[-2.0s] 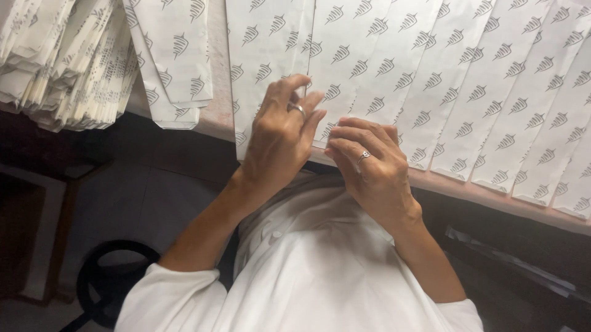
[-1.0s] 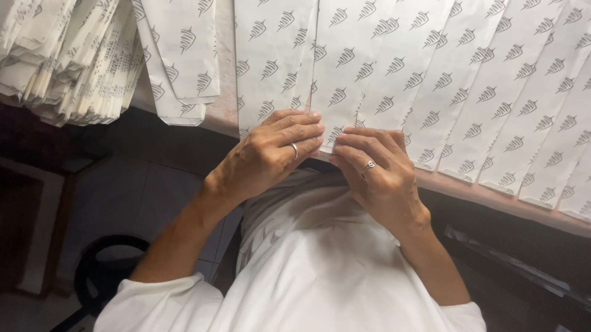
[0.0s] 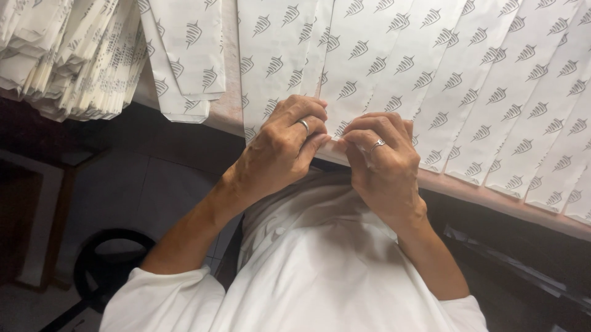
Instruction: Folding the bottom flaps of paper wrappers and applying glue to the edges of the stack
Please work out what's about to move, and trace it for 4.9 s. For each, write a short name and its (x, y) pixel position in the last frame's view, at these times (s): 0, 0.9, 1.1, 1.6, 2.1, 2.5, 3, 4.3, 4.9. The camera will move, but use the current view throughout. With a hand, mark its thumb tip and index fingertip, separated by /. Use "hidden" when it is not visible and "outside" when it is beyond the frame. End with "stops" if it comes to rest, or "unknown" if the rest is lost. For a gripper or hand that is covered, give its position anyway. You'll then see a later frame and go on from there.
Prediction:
small bunch of printed paper wrappers: (187, 51) (224, 45) (222, 48) (227, 47) (230, 44) (234, 38) (236, 34) hidden hidden
printed white paper wrapper: (362, 63) (365, 40) stops
printed white paper wrapper: hidden (311, 50) (311, 50) (311, 50) (311, 50) (311, 50) (311, 50) (311, 50) (293, 41)
left hand: (330, 134)/(321, 139) (278, 96)/(251, 78) (279, 101)/(232, 68) (278, 98)/(232, 58) (277, 87)/(246, 44) (274, 81)/(242, 34) (262, 69)/(253, 41) outside (298, 129)/(303, 92)

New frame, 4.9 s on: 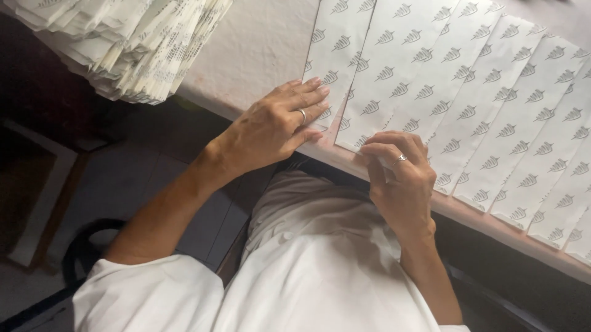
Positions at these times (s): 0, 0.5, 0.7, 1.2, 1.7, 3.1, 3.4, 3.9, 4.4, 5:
printed white paper wrapper: (336, 53) (334, 53) (332, 54) (326, 51) (330, 54) (334, 39) stops
printed white paper wrapper: hidden hidden hidden hidden hidden hidden (313, 14) (294, 31) (288, 30) (286, 36)
left hand: (320, 136)/(330, 103) (319, 144)/(329, 110) (319, 142)/(328, 108) (306, 136)/(310, 115) (314, 125)/(312, 119) outside (290, 79)/(294, 52) (311, 110)/(300, 84) (271, 117)/(274, 106) (273, 106)/(273, 103)
right hand: (371, 147)/(363, 152) (366, 141)/(356, 145) (346, 135)/(338, 135) (319, 130)/(319, 129) (326, 128)/(326, 129) (332, 127)/(323, 133) (330, 127)/(323, 132) (331, 130)/(322, 125) (281, 125)/(278, 117) (283, 115)/(283, 115)

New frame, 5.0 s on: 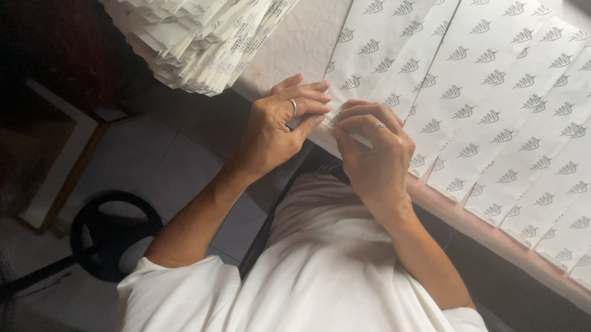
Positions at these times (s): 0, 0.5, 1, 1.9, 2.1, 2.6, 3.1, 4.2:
printed white paper wrapper: (369, 51) (380, 45) stops
printed white paper wrapper: hidden hidden hidden (350, 26) (350, 30) (341, 39) (336, 37) (337, 46)
left hand: (329, 116)/(330, 113) (310, 83)/(323, 84) outside (315, 89)/(323, 73) (323, 90)/(326, 71) (299, 113)/(304, 89) (293, 106)/(296, 95) (287, 80)/(293, 76)
right hand: (337, 126)/(338, 127) (338, 124)/(337, 132) (344, 122)/(339, 132) (340, 127)/(334, 120) (339, 128)/(334, 120) (333, 121)/(329, 113) (304, 110)/(304, 111) (323, 120)/(321, 118)

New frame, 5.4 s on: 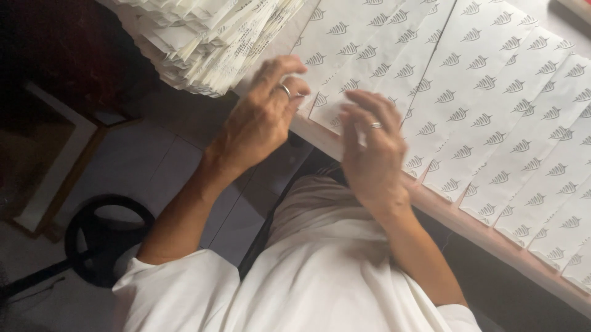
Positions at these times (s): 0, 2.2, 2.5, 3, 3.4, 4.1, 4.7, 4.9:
white glue bottle with red nozzle: (578, 9) hidden outside outside outside outside outside outside
left hand: (308, 100)/(306, 95) outside outside outside outside outside outside outside

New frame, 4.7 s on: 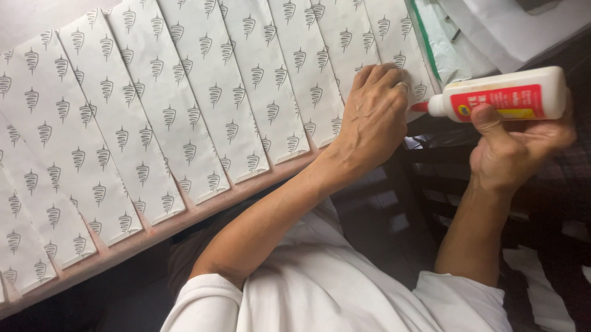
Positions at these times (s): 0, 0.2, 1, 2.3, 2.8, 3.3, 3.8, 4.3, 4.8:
white glue bottle with red nozzle: (499, 99) (521, 92) (523, 103) (447, 104) (498, 100) (425, 110) (399, 117) (387, 118) (435, 111)
left hand: (387, 105)/(400, 100) (385, 105)/(398, 103) (348, 108)/(358, 120) (345, 113)/(359, 121) (340, 113)/(353, 118) (334, 146)/(321, 142) (338, 142)/(323, 141) (306, 136)/(320, 142) (279, 130)/(299, 130)
right hand: (482, 104)/(549, 91) (502, 93)/(556, 91) (511, 106)/(570, 94) (428, 112)/(462, 102) (482, 102)/(523, 99) (407, 121)/(446, 105) (383, 131)/(423, 110) (374, 132)/(409, 114) (420, 119)/(458, 111)

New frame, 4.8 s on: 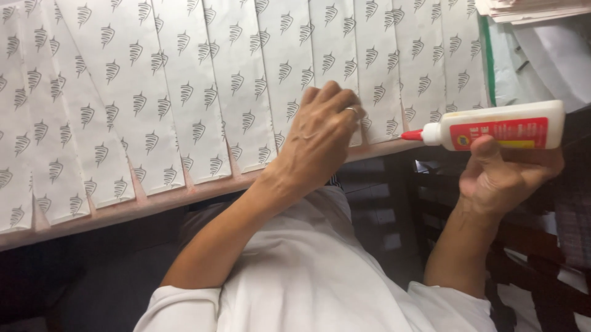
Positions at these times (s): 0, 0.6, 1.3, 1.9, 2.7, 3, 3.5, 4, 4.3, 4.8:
white glue bottle with red nozzle: (494, 129) (396, 129) (401, 128) (434, 124) (398, 126) (363, 132) (409, 132) (321, 137) (317, 137) (310, 141)
left hand: (340, 117)/(360, 120) (348, 154)/(336, 140) (319, 137)/(332, 144) (298, 126)/(290, 148) (300, 148)/(291, 156) (276, 148)/(295, 149) (263, 141)/(276, 137) (260, 173)/(246, 171) (260, 165)/(247, 168) (237, 151)/(250, 162)
right hand: (478, 134)/(516, 134) (382, 143)/(417, 130) (387, 141)/(424, 131) (423, 137)/(475, 130) (384, 141)/(427, 119) (355, 150)/(400, 132) (393, 139)/(416, 143) (316, 157)/(353, 115) (311, 156)/(343, 117) (301, 160)/(333, 124)

